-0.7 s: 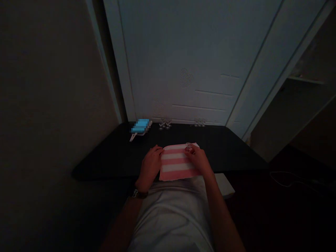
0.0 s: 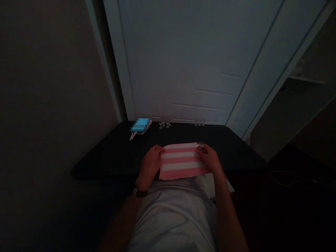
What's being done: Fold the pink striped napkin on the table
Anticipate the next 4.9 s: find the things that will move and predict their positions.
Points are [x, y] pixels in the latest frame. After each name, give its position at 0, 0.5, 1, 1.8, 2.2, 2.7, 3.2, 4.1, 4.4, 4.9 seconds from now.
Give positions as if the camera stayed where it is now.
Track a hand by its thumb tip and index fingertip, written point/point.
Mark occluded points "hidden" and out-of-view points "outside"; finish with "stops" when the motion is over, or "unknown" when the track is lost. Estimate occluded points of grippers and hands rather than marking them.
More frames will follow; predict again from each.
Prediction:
small shiny clip: [201, 148] [179, 153] [177, 153] [176, 153] [175, 153] [171, 152] [171, 153] [166, 151] [171, 153] [170, 154]
left hand: [162, 153]/[166, 151] [161, 153]/[166, 151] [167, 153]/[171, 150] [174, 154]/[174, 154] [176, 156]/[176, 153] [173, 154]/[169, 154] [173, 154]/[173, 154] [167, 150]/[169, 150] [170, 153]/[170, 154] [167, 154]/[166, 155]
right hand: [199, 152]/[197, 147] [179, 158]/[176, 155] [176, 159]/[175, 155] [173, 161]/[175, 156] [172, 160]/[175, 156] [171, 160]/[172, 155] [169, 161]/[170, 157] [169, 160]/[167, 156] [169, 161]/[169, 153] [168, 159]/[169, 156]

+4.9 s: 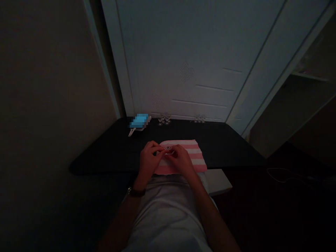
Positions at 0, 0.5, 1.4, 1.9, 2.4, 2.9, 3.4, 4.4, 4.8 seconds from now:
small shiny clip: [169, 150] [163, 149] [181, 148] [165, 149] [199, 150] [168, 152] [203, 150] [199, 147] [201, 153]
left hand: [166, 150]/[165, 151] [159, 153]/[162, 151] [160, 152]/[163, 151] [160, 153]/[164, 150] [161, 152]/[165, 150] [162, 153]/[165, 149] [162, 154]/[165, 149] [168, 161]/[168, 162] [171, 171]/[170, 167]
right hand: [167, 156]/[168, 153] [163, 154]/[161, 149] [178, 152]/[178, 149] [165, 157]/[165, 154] [196, 155]/[195, 154] [169, 157]/[168, 155] [201, 153]/[200, 152] [195, 152]/[197, 146] [193, 153]/[198, 153]

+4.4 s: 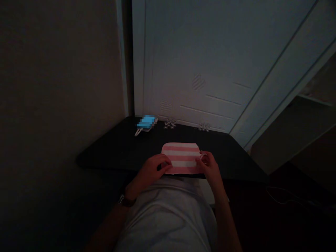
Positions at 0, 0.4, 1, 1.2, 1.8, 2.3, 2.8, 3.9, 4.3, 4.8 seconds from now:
pink and white striped napkin: [182, 158] [182, 158] [183, 158] [182, 156] [181, 153] [179, 150] [184, 132] [184, 158] stops
small shiny clip: [203, 155] [204, 162] [203, 168] [198, 171] [201, 166] [194, 143] [211, 133] [176, 142] [170, 143] [168, 143]
left hand: [171, 165]/[172, 166] [173, 175]/[173, 172] [171, 169]/[172, 169] [170, 165]/[171, 165] [167, 148]/[168, 147] [171, 134]/[173, 134] [172, 119]/[172, 118] [166, 146]/[167, 143] [166, 149]/[167, 144] [164, 147]/[165, 145]
right hand: [199, 159]/[200, 154] [196, 161]/[201, 161] [206, 160]/[204, 163] [203, 161]/[197, 163] [209, 155]/[201, 157] [198, 133]/[194, 139] [216, 118]/[208, 126] [176, 138]/[176, 138] [170, 140]/[170, 140] [169, 142]/[168, 140]

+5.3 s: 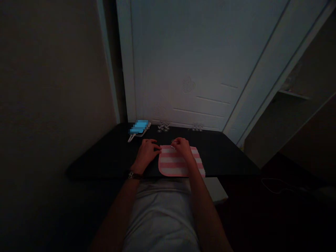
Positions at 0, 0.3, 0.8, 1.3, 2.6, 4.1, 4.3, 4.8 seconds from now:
small shiny clip: [173, 145] [188, 147] [198, 147] [188, 144] [165, 148] [192, 147] stops
right hand: [173, 144]/[172, 144] [189, 144]/[188, 145] [199, 145]/[198, 146] [189, 140]/[188, 141] [170, 145]/[167, 146] [196, 145]/[194, 145] [194, 144]/[192, 145] [194, 145]/[191, 146]

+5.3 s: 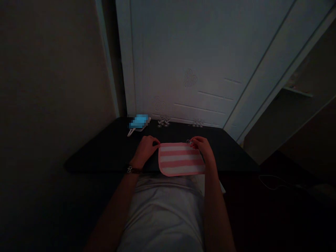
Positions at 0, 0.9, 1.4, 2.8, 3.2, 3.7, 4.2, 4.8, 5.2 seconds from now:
small shiny clip: [190, 142] [164, 142] [183, 143] [166, 146] [179, 145] [193, 146] stops
right hand: [193, 140]/[191, 141] [169, 140]/[165, 142] [186, 140]/[183, 141] [168, 142]/[165, 145] [181, 141]/[178, 143] [194, 142]/[192, 143] [197, 142]/[195, 143] [196, 141]/[193, 142] [195, 141]/[192, 142]

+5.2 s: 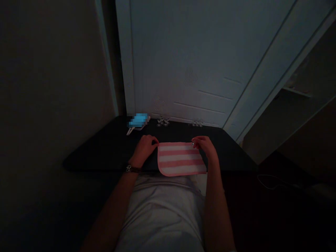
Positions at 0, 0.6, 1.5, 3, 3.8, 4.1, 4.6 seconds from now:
small shiny clip: [194, 145] [194, 145] [167, 147] [183, 145] [167, 158] [182, 158] [187, 156]
left hand: [159, 145]/[159, 144] [159, 144]/[159, 144] [161, 144]/[161, 142] [162, 148]/[164, 146] [163, 161]/[165, 157] stops
right hand: [194, 141]/[191, 142] [193, 141]/[190, 142] [168, 142]/[164, 144] [186, 140]/[181, 141] [167, 153]/[168, 158] [182, 152]/[183, 156] [188, 149]/[187, 153]

